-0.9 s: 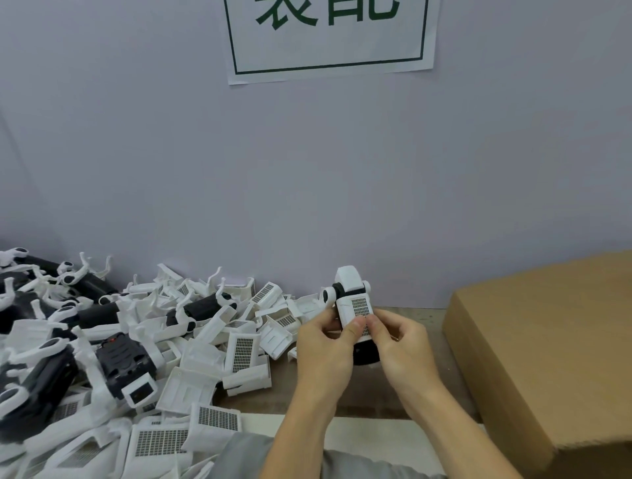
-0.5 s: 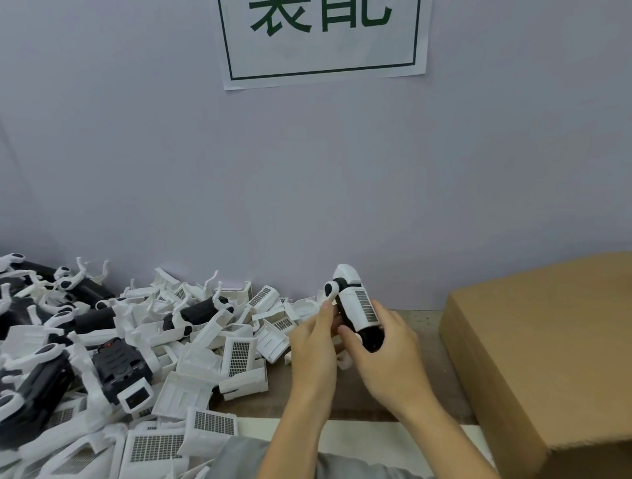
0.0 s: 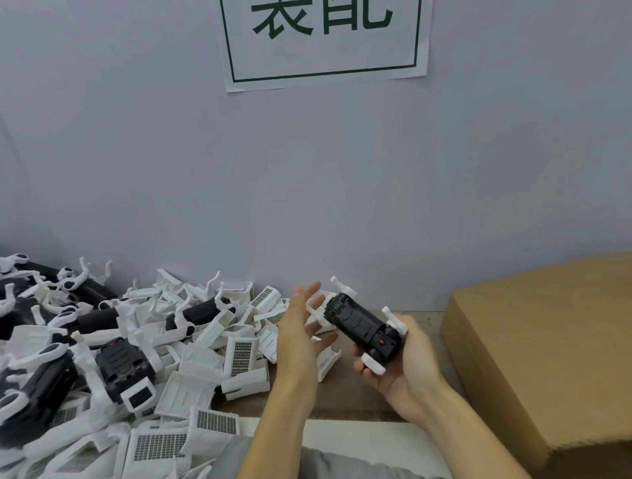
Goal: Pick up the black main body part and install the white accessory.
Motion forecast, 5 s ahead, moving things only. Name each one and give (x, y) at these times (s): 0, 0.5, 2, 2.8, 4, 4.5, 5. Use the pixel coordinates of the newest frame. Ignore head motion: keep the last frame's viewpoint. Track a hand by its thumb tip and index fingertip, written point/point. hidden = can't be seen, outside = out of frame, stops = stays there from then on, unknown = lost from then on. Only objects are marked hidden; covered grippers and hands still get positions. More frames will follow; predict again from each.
black robot dog body with white legs: (362, 327) (366, 327) (379, 324) (366, 335) (354, 347) (350, 348) (338, 320)
white cover with grid panel: hidden hidden (392, 329) (377, 320) (361, 337) (360, 333) (389, 326)
left hand: (296, 288)/(322, 283) (295, 288)/(321, 297) (379, 327)/(376, 290) (351, 303)/(325, 302) (345, 331)/(348, 329) (337, 328)/(343, 328) (317, 304)/(345, 300)
right hand: (383, 312)/(351, 330) (387, 307)/(358, 325) (395, 316)/(372, 311) (365, 314)/(354, 331) (349, 330)/(338, 339) (354, 321)/(349, 337) (396, 309)/(366, 311)

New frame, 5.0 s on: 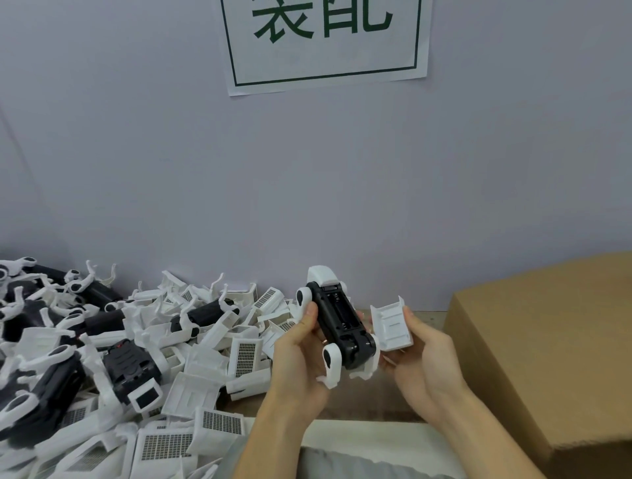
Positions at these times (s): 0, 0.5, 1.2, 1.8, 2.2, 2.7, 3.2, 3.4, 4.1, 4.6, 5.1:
black robot dog body with white legs: (341, 321) (349, 326) (363, 336) (366, 332) (366, 332) (358, 332) (378, 316) (389, 321) (356, 327) (369, 340) (366, 350)
white cover with grid panel: (391, 327) (384, 324) (370, 334) (365, 333) (367, 333) (358, 330) (383, 311) hidden hidden hidden hidden
left hand: (319, 305)/(347, 301) (354, 322)/(356, 316) (359, 325)/(375, 318) (355, 307)/(374, 315) (359, 308)/(374, 311) (353, 316)/(372, 320) (338, 304)/(352, 323) (309, 292)/(320, 291) (326, 299)/(328, 279) (359, 297)/(365, 289) (342, 300)/(367, 303)
right hand: (399, 310)/(369, 311) (377, 314)/(366, 311) (365, 322)/(354, 320) (372, 308)/(348, 328) (373, 306)/(353, 309) (360, 319)/(350, 312) (374, 322)/(371, 327) (402, 316)/(383, 328) (372, 348)/(358, 322) (377, 364)/(359, 351) (394, 364)/(359, 354)

